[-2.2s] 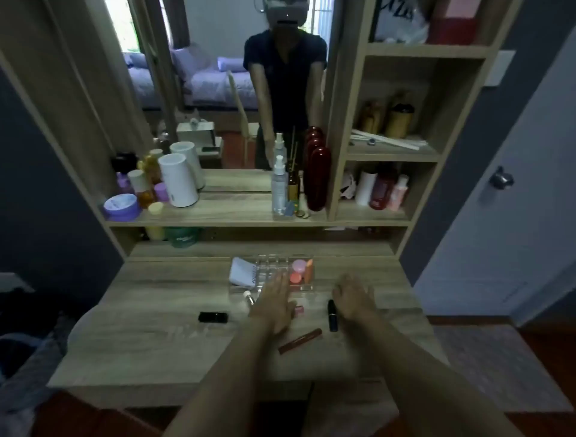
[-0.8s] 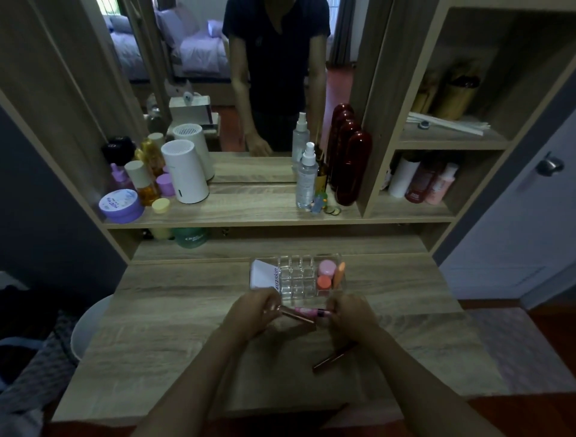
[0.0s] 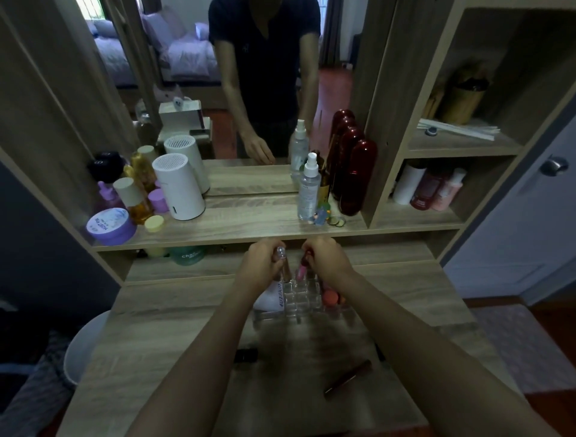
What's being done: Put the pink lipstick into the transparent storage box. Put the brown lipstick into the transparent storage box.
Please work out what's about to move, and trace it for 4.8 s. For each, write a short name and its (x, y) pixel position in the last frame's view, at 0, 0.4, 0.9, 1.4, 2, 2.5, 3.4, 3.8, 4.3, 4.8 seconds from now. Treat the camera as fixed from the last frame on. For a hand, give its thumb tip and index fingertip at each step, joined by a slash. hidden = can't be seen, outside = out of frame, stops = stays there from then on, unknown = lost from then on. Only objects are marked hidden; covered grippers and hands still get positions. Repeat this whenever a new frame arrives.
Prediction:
slim brown lipstick: (347, 378) (347, 378) (347, 378) (346, 378) (326, 314) (319, 257) (313, 267) (315, 263) (314, 258) (315, 264)
square black lipstick: (245, 355) (245, 355) (245, 355) (245, 355) (245, 355) (243, 356) (240, 358) (262, 328) (284, 277) (286, 284)
left hand: (281, 260)/(284, 248) (285, 266)/(289, 258) (289, 269)/(289, 252) (271, 334)/(275, 327) (305, 319)/(313, 311) (315, 289)/(320, 302) (237, 358)/(245, 348) (263, 332)/(268, 317) (287, 284)/(285, 274) (286, 292)/(289, 277)
right hand: (310, 254)/(304, 249) (307, 270)/(301, 271) (318, 267)/(311, 255) (368, 371)/(358, 363) (357, 315)/(349, 311) (324, 251)/(319, 237) (321, 263)/(320, 258) (323, 260)/(326, 252) (316, 263)/(317, 251) (318, 267)/(317, 258)

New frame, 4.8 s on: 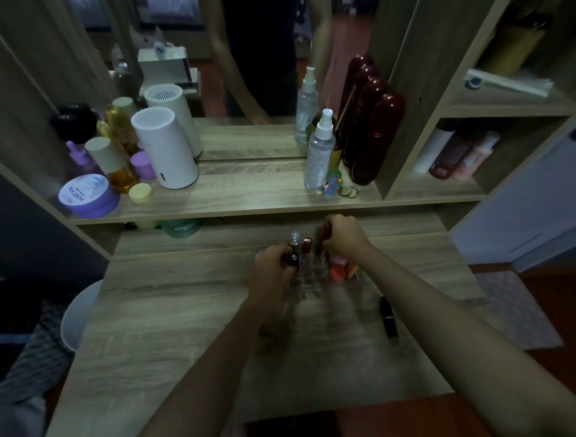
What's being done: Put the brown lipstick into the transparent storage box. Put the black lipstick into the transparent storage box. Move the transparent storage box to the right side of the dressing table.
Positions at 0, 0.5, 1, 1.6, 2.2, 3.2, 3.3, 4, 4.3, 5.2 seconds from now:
rounded black lipstick: (388, 317) (388, 317) (388, 317) (364, 301) (309, 255) (309, 262) stops
left hand: (291, 268)/(294, 252) (295, 268)/(296, 256) (290, 268)/(290, 258) (286, 267)/(283, 257) (293, 266)/(292, 257) (298, 266)/(291, 255) (298, 265)/(290, 256) (295, 238)/(295, 228) (293, 239)/(295, 229) (245, 246)/(244, 238)
right hand: (326, 241)/(325, 231) (324, 249)/(324, 238) (390, 262)/(395, 266) (366, 305)/(367, 295) (314, 259)/(315, 248) (314, 262)/(314, 249) (316, 263)/(316, 250) (327, 233)/(322, 231) (325, 234)/(322, 229) (371, 230)/(372, 231)

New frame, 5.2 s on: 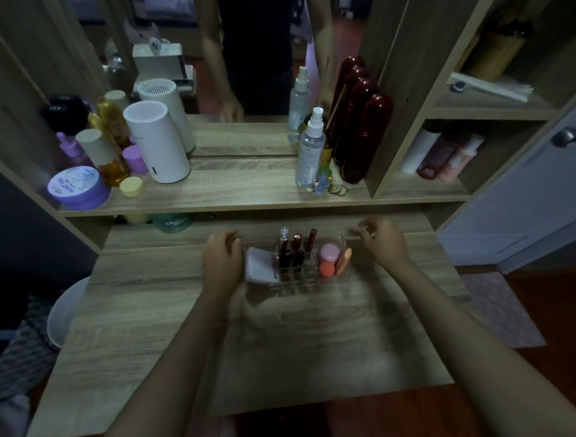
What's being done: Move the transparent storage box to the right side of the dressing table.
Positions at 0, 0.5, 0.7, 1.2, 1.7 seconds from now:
pink lipstick: (297, 242) (297, 242) (299, 242) (343, 240) (400, 240)
bronze lip gloss with silver cap: (284, 239) (284, 239) (283, 238) (329, 237) (385, 235)
slim brown lipstick: (311, 241) (311, 241) (311, 241) (353, 243) (407, 241)
square black lipstick: (284, 259) (284, 259) (286, 258) (329, 256) (386, 252)
rounded black lipstick: (298, 258) (298, 258) (299, 257) (344, 257) (399, 254)
transparent storage box: (298, 267) (297, 266) (296, 266) (338, 265) (392, 261)
left hand: (236, 241)/(235, 233) (245, 273)/(244, 261) (245, 275)/(244, 263) (287, 272)/(285, 260) (340, 260)/(338, 251)
right hand: (360, 228)/(360, 229) (350, 270)/(347, 276) (352, 270)/(348, 275) (391, 272)/(392, 277) (447, 268)/(445, 276)

